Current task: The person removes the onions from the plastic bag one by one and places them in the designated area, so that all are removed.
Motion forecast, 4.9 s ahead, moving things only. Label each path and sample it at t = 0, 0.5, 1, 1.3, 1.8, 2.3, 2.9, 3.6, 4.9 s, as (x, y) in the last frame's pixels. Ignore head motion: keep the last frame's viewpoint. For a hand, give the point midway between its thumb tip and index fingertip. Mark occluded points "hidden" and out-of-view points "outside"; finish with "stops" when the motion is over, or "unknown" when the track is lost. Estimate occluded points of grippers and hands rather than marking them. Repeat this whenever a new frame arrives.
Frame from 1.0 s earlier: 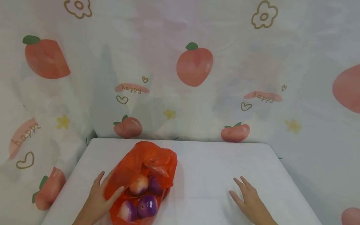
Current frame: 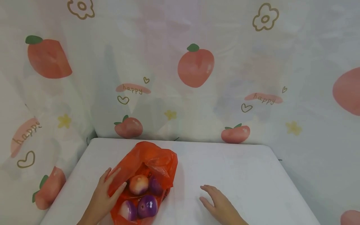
right hand: (205, 191) (195, 192) (187, 195) (182, 194) (176, 192) (169, 196) (158, 197) (156, 190) (148, 205)

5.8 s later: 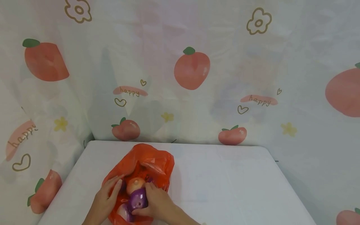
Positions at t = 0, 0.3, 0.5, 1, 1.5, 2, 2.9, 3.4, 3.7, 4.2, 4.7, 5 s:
purple and white onion: (139, 200) (139, 197) (141, 194) (146, 192) (146, 192) (146, 194) (150, 199) (167, 206) (183, 203) (198, 191) (203, 185) (203, 184)
right hand: (145, 198) (143, 192) (145, 192) (150, 189) (150, 187) (149, 190) (155, 199) (174, 204) (189, 202) (205, 190) (210, 184) (211, 184)

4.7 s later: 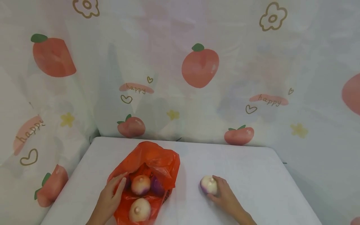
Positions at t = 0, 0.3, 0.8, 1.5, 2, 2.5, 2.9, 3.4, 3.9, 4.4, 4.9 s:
right hand: (216, 185) (217, 184) (217, 184) (216, 180) (216, 174) (206, 175) (199, 178) (189, 180) (183, 185) (178, 187) (179, 188)

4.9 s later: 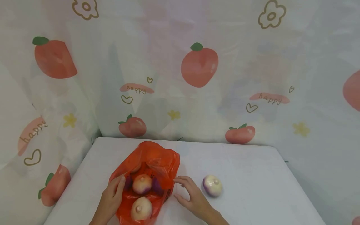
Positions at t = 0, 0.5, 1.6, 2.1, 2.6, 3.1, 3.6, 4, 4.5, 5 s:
purple and white onion: (141, 209) (141, 209) (141, 209) (141, 209) (141, 209) (141, 210) (141, 210) (143, 207) (144, 201) (148, 195)
right hand: (180, 186) (177, 196) (156, 196) (150, 197) (146, 200) (144, 209) (145, 211) (147, 206) (149, 198) (154, 192)

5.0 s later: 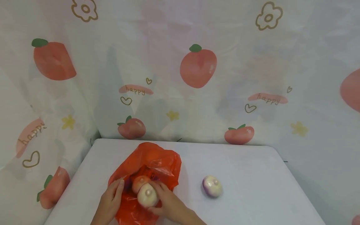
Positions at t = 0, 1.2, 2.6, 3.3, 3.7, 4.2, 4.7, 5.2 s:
purple and white onion: (148, 196) (158, 195) (180, 200) (192, 193) (199, 187) (206, 183) (219, 178) (230, 177)
right hand: (154, 193) (165, 194) (186, 199) (197, 191) (205, 186) (212, 182) (227, 177) (238, 176)

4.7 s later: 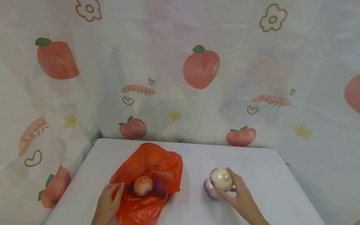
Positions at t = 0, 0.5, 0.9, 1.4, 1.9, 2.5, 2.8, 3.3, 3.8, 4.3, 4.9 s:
purple and white onion: (221, 180) (232, 180) (236, 180) (236, 184) (235, 183) (232, 182) stops
right hand: (229, 179) (240, 178) (243, 177) (243, 180) (242, 180) (239, 180) (239, 181) (239, 181) (240, 181) (244, 176) (238, 171)

